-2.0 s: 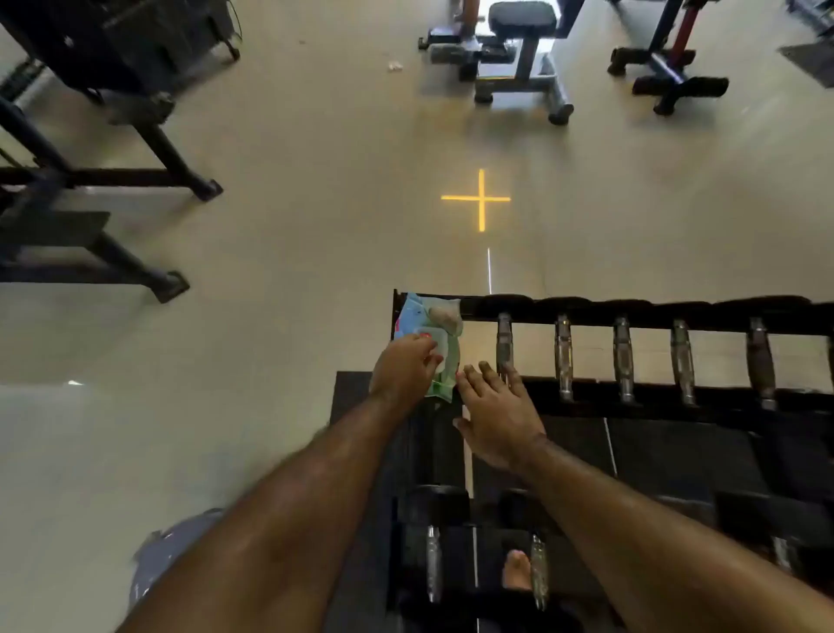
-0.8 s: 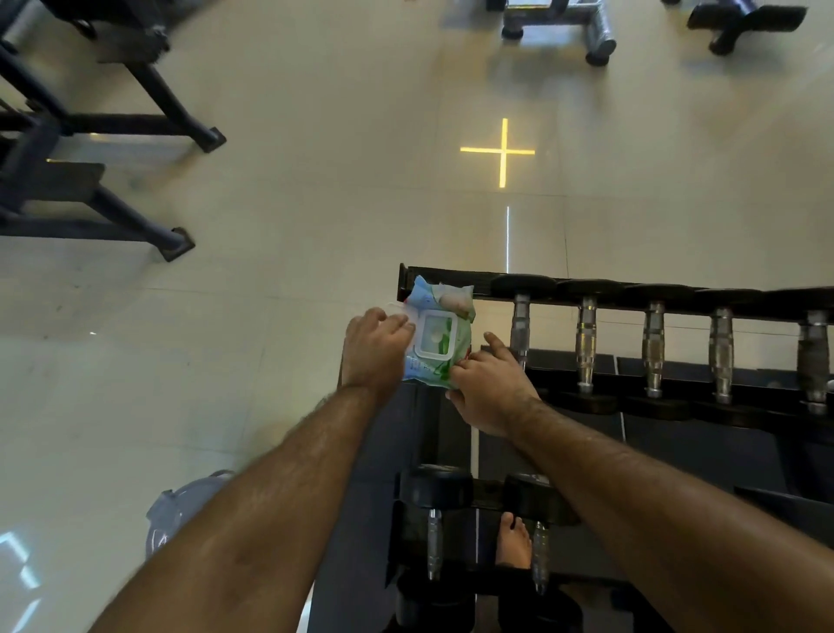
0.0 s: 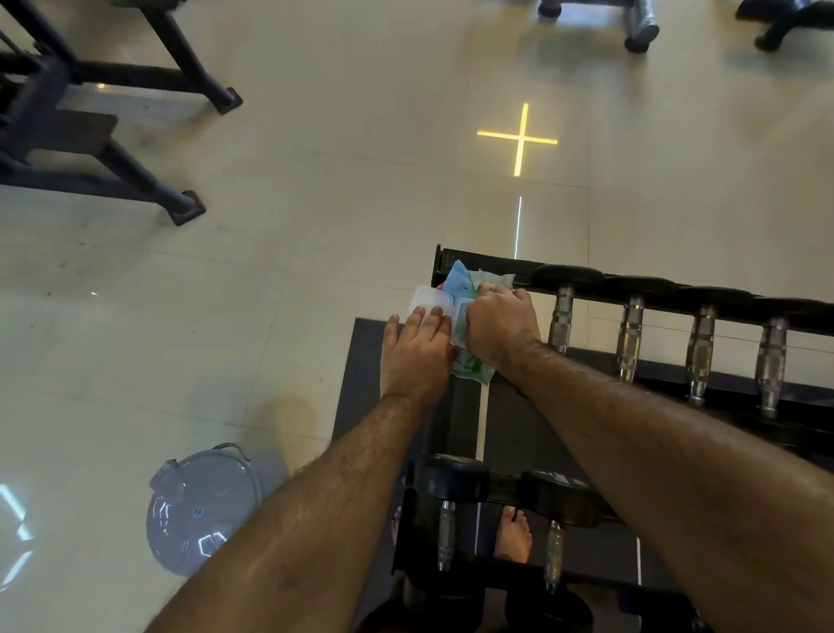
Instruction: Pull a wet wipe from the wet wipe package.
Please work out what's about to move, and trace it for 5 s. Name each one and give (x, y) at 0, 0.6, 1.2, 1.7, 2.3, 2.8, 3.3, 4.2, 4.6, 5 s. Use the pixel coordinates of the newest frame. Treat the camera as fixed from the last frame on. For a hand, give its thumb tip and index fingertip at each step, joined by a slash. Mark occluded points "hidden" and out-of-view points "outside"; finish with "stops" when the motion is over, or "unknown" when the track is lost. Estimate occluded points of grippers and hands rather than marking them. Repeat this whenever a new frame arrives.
blue-green wet wipe package: (469, 321) (466, 324) (466, 319) (467, 320) (465, 323) (471, 330) (489, 363) stops
white wet wipe: hidden hidden hidden hidden (462, 307) (525, 266) (600, 323) (805, 439) (754, 403) (767, 366)
left hand: (456, 358)/(442, 319) (455, 355)/(439, 320) (453, 370)/(447, 325) (453, 369)/(445, 322) (460, 368)/(449, 326) (459, 333)/(445, 307) (620, 280)/(582, 319) outside/(704, 326) (668, 394)/(602, 298) (693, 327)/(690, 256)
right hand: (464, 333)/(479, 307) (463, 340)/(474, 316) (460, 322)/(473, 308) (458, 342)/(475, 333) (484, 295)/(485, 296) (586, 218)/(569, 224) (688, 223)/(662, 219) (833, 401)/outside outside outside

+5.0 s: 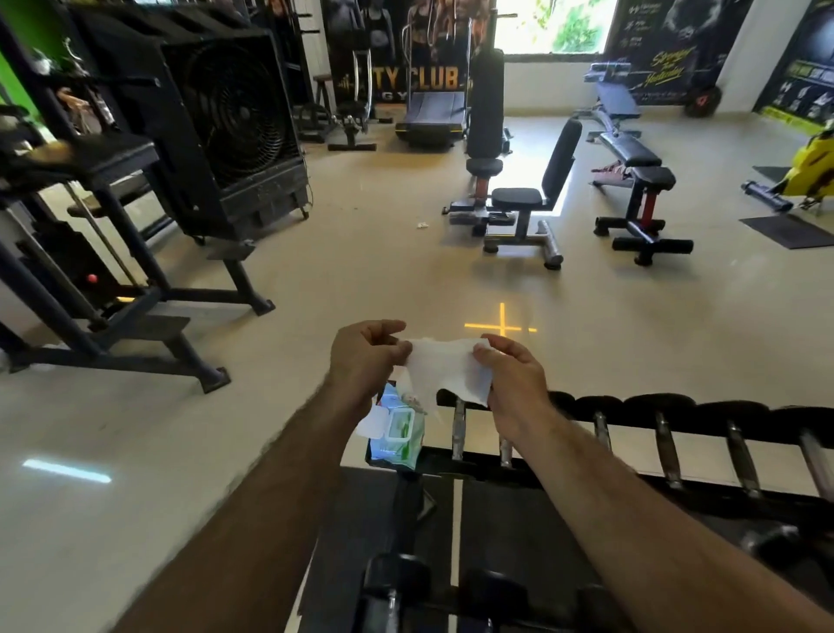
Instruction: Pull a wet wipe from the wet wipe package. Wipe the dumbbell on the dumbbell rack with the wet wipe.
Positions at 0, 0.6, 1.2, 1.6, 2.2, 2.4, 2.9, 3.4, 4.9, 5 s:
white wet wipe: (447, 369) (440, 343) (454, 353) (457, 333) (455, 348) (458, 369) (452, 393) (455, 392) (466, 408) (468, 411)
left hand: (406, 350)/(403, 331) (411, 288)/(415, 316) (428, 354)/(435, 329) (390, 332)/(423, 289) (413, 319)/(419, 312) (436, 342)/(451, 385) (432, 391)/(456, 360) (432, 379)/(440, 365) (460, 417)/(459, 408) (465, 418)/(463, 409)
right hand: (471, 352)/(479, 342) (475, 324)/(487, 348) (479, 356)/(490, 322) (517, 352)/(507, 293) (464, 352)/(462, 334) (464, 368)/(461, 352) (474, 389)/(470, 386) (474, 388)/(475, 377) (462, 469)/(508, 409) (461, 468)/(508, 408)

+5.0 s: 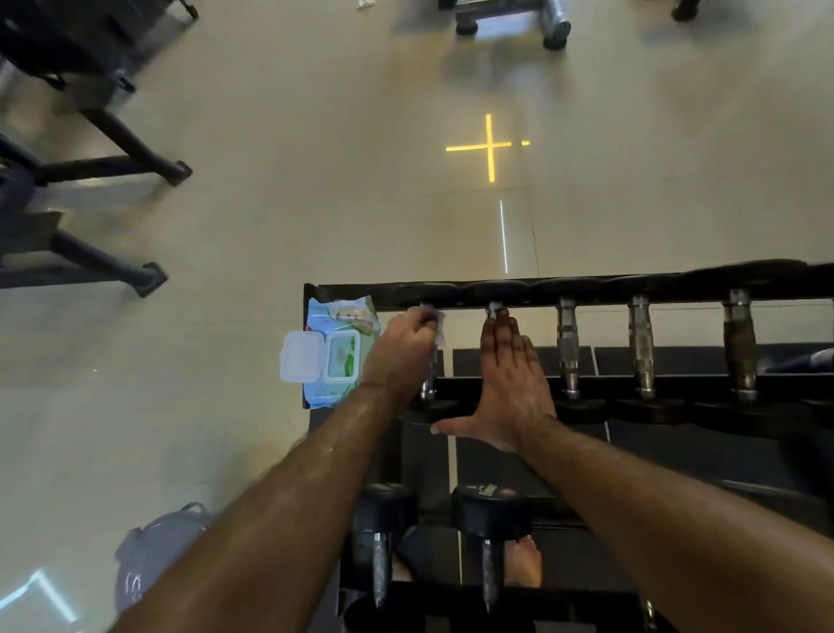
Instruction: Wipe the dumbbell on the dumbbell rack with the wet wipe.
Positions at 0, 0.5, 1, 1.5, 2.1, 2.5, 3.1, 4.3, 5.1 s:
white wet wipe: (437, 328) (448, 351) (419, 344) (447, 402) (423, 338) (437, 341) (421, 368) (350, 390) (433, 326)
left hand: (432, 340)/(430, 324) (434, 362)/(445, 343) (415, 351)/(418, 346) (434, 407)/(449, 392) (411, 342)/(417, 327) (422, 358)/(433, 335) (416, 365)/(421, 353) (342, 377)/(339, 372) (436, 357)/(444, 343)
right hand: (430, 426)/(497, 318) (417, 429)/(494, 318) (416, 427)/(493, 319) (416, 430)/(493, 320) (416, 430)/(493, 321) (414, 429)/(492, 320) (415, 429)/(492, 319) (412, 433)/(420, 401) (413, 422)/(495, 315)

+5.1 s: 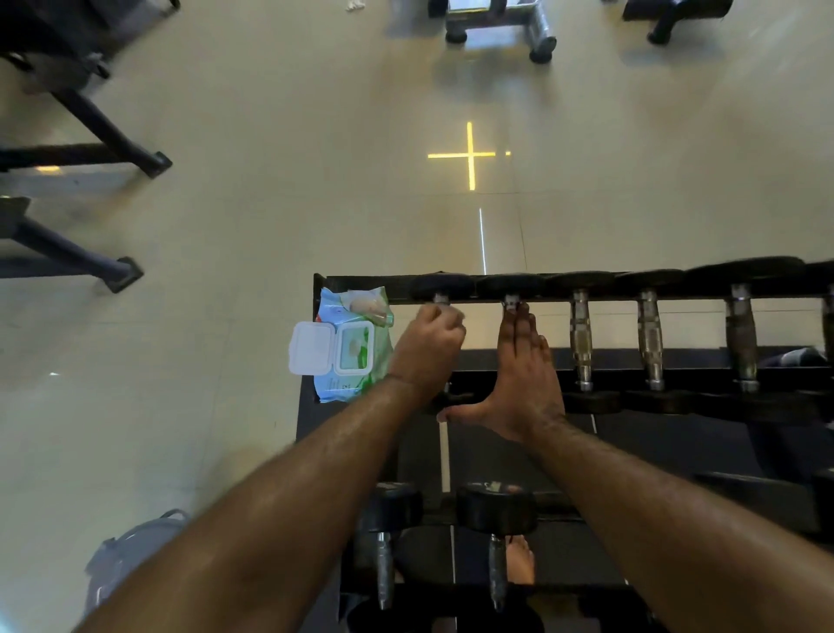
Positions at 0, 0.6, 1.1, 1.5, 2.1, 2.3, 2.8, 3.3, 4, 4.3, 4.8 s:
white wet wipe: (450, 317) (460, 384) (426, 359) (446, 310) (448, 367) (449, 385) (384, 360) (327, 357) (390, 346) (417, 310) (453, 339)
left hand: (453, 348)/(461, 334) (460, 384)/(465, 371) (424, 363)/(430, 353) (443, 322)/(447, 307) (437, 326)/(447, 314) (446, 384)/(451, 370) (381, 351)/(384, 345) (316, 342)/(326, 342) (384, 324)/(380, 329) (416, 304)/(416, 301) (442, 367)/(452, 332)
right hand: (436, 412)/(515, 305) (438, 412)/(515, 306) (435, 414)/(516, 307) (434, 413)/(515, 306) (434, 412)/(515, 307) (435, 413)/(514, 308) (433, 411)/(495, 322) (419, 410)/(416, 386) (455, 371)/(521, 306) (440, 398)/(523, 311) (440, 403)/(523, 311)

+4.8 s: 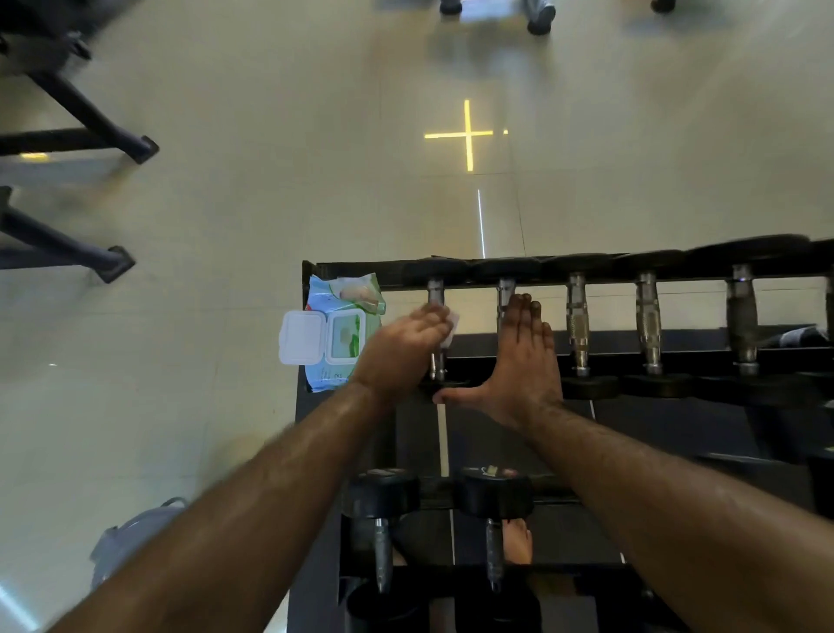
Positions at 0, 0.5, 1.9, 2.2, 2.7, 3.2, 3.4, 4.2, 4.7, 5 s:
white wet wipe: (447, 326) (446, 323) (447, 291) (443, 375) (472, 335) (508, 291) (515, 303) (515, 310) (516, 306) (514, 303)
left hand: (435, 355)/(445, 319) (423, 340)/(443, 313) (440, 311)/(444, 289) (443, 390)/(448, 371) (474, 331)/(476, 313) (504, 293)/(501, 278) (523, 313)/(516, 295) (521, 314)/(517, 303) (524, 310)/(516, 300) (516, 321)/(516, 307)
right hand: (433, 392)/(518, 297) (432, 392)/(518, 297) (433, 390)/(516, 297) (432, 395)/(517, 298) (538, 397)/(567, 278) (536, 398)/(595, 274) (539, 394)/(596, 275) (609, 382)/(647, 289) (598, 382)/(630, 298) (593, 381)/(629, 300)

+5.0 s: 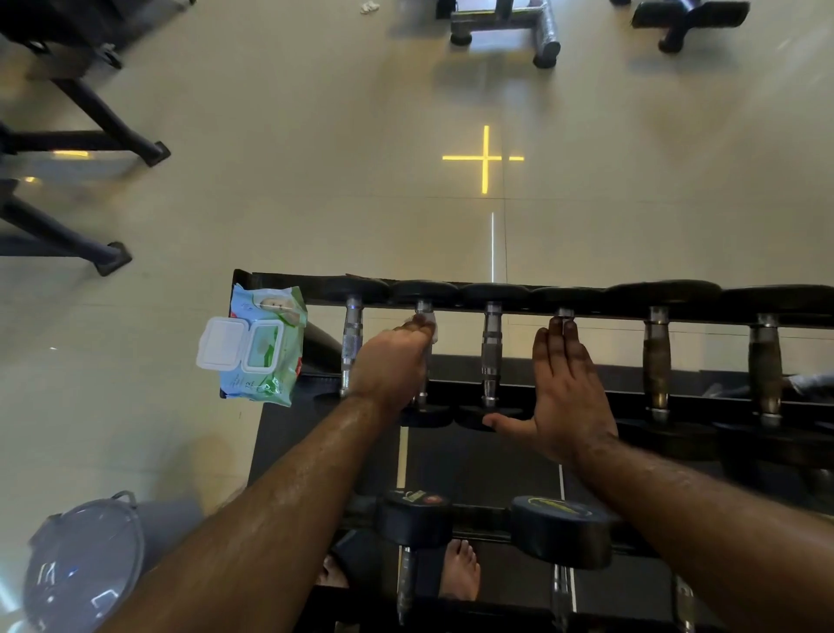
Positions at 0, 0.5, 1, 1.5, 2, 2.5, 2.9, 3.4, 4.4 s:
white wet wipe: (425, 326) (425, 332) (434, 404) (392, 375) (436, 397) (417, 396) (353, 384) (299, 383) (391, 357)
left hand: (425, 344)/(428, 330) (435, 371)/(445, 359) (430, 399)/(446, 395) (395, 372)/(399, 374) (436, 390)/(444, 389) (406, 396)/(423, 393) (346, 371)/(349, 358) (289, 394)/(294, 376) (385, 363)/(393, 350)
right hand: (487, 412)/(544, 333) (488, 411)/(544, 332) (489, 412)/(544, 333) (487, 411)/(540, 336) (485, 410)/(539, 335) (486, 409)/(539, 335) (427, 446)/(453, 350) (382, 413)/(386, 401) (480, 414)/(550, 309)

